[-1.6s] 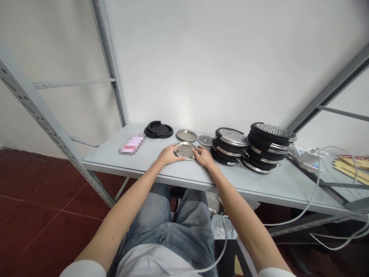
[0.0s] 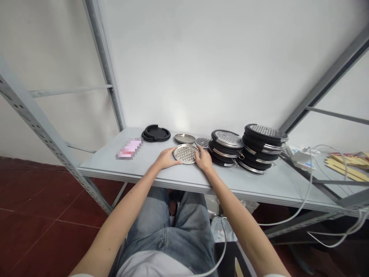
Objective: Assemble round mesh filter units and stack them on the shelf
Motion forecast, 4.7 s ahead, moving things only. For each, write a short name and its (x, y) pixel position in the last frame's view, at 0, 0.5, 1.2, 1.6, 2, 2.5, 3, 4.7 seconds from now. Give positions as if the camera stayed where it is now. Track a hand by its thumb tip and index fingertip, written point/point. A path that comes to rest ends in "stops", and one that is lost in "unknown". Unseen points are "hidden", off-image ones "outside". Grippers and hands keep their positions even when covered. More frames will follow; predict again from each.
left hand: (181, 163)/(179, 147) (181, 159)/(177, 147) (179, 161)/(177, 144) (180, 163)/(177, 148) (180, 161)/(177, 150) (179, 158)/(177, 150) (176, 155)/(175, 151) (174, 150)/(175, 149)
right hand: (196, 151)/(196, 146) (193, 152)/(192, 149) (193, 151)/(193, 145) (193, 151)/(194, 148) (192, 152)/(192, 153) stops

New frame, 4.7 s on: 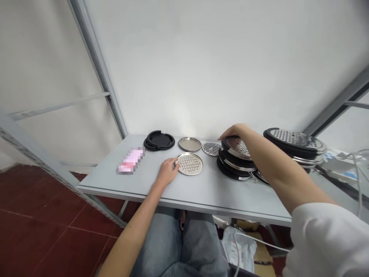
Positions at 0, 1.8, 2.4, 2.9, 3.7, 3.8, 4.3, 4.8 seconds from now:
round perforated metal lid: hidden hidden (234, 129) (202, 130) (189, 153) (189, 153) (192, 151) (190, 156)
left hand: (178, 163)/(179, 160) (179, 162)/(180, 162) (179, 163)/(180, 163) (179, 163)/(179, 159) (181, 158)/(178, 145) (181, 157)/(178, 145) (184, 165)/(175, 144) (187, 172)/(178, 147)

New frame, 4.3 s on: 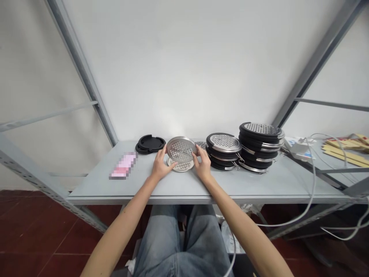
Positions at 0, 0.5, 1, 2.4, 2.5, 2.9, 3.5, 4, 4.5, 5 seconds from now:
round perforated metal lid: (182, 149) (181, 154) (180, 160) stops
left hand: (176, 163)/(166, 144) (180, 169)/(169, 147) (180, 167)/(174, 158) (180, 171)/(176, 157) (180, 170)/(176, 157) (180, 170)/(176, 157) (180, 170)/(176, 158) (180, 171)/(176, 158) (180, 171)/(176, 158) (181, 175)/(176, 157)
right hand: (194, 154)/(195, 145) (191, 156)/(192, 147) (188, 159)/(189, 157) (190, 160)/(191, 155) (190, 160)/(191, 155) (190, 160)/(191, 155) (191, 159)/(192, 156) (191, 160)/(192, 156) (190, 160)/(189, 155) (189, 160)/(189, 156)

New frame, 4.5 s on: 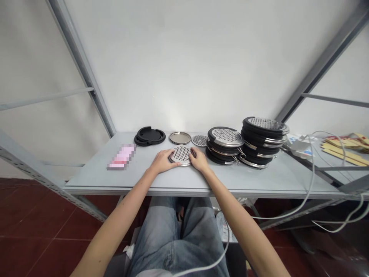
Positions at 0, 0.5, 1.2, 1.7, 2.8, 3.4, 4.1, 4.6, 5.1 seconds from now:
left hand: (180, 164)/(176, 151) (181, 167)/(176, 149) (172, 151)/(170, 147) (175, 154)/(173, 146) (175, 158)/(178, 151) (174, 157)/(176, 148) (175, 156)/(177, 149) (175, 155)/(178, 150) (175, 159)/(177, 148)

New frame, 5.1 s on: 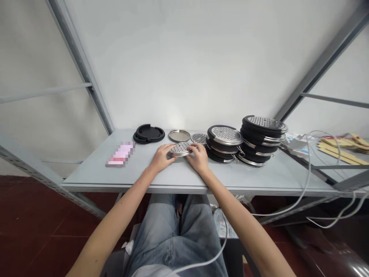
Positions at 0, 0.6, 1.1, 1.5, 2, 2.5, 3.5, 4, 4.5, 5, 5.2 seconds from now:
left hand: (175, 156)/(176, 146) (175, 157)/(175, 145) (174, 155)/(177, 148) (173, 156)/(172, 145) (175, 154)/(175, 148) (174, 155)/(174, 145) (176, 156)/(178, 149) (176, 155)/(178, 150) (178, 160)/(180, 153) stops

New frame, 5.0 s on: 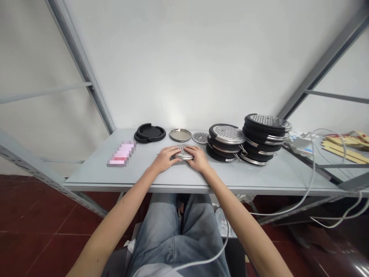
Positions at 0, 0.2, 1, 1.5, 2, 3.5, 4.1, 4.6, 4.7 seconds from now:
left hand: (181, 160)/(182, 151) (181, 159)/(182, 151) (181, 158)/(183, 150) (181, 160)/(182, 151) (180, 162)/(181, 153) (177, 156)/(177, 149) (174, 153)/(174, 149) stops

